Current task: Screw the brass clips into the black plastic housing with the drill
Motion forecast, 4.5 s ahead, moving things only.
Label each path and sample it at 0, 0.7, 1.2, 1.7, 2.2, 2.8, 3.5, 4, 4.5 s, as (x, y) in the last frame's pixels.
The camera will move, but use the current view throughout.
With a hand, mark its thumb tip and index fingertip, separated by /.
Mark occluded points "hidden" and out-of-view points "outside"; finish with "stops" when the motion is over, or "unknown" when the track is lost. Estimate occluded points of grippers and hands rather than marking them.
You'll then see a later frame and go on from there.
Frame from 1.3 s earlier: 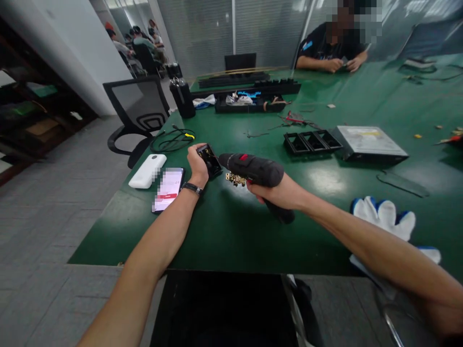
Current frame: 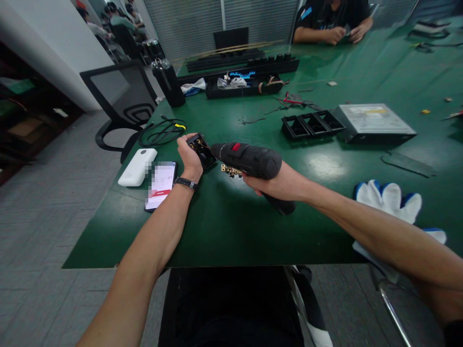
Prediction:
right hand: (247, 184)/(235, 171) (247, 184)/(233, 170) (246, 183)/(232, 168) (247, 183)/(229, 165) (247, 184)/(237, 172) (247, 184)/(233, 167) (246, 183)/(230, 163) (247, 184)/(232, 167) (246, 183)/(229, 162)

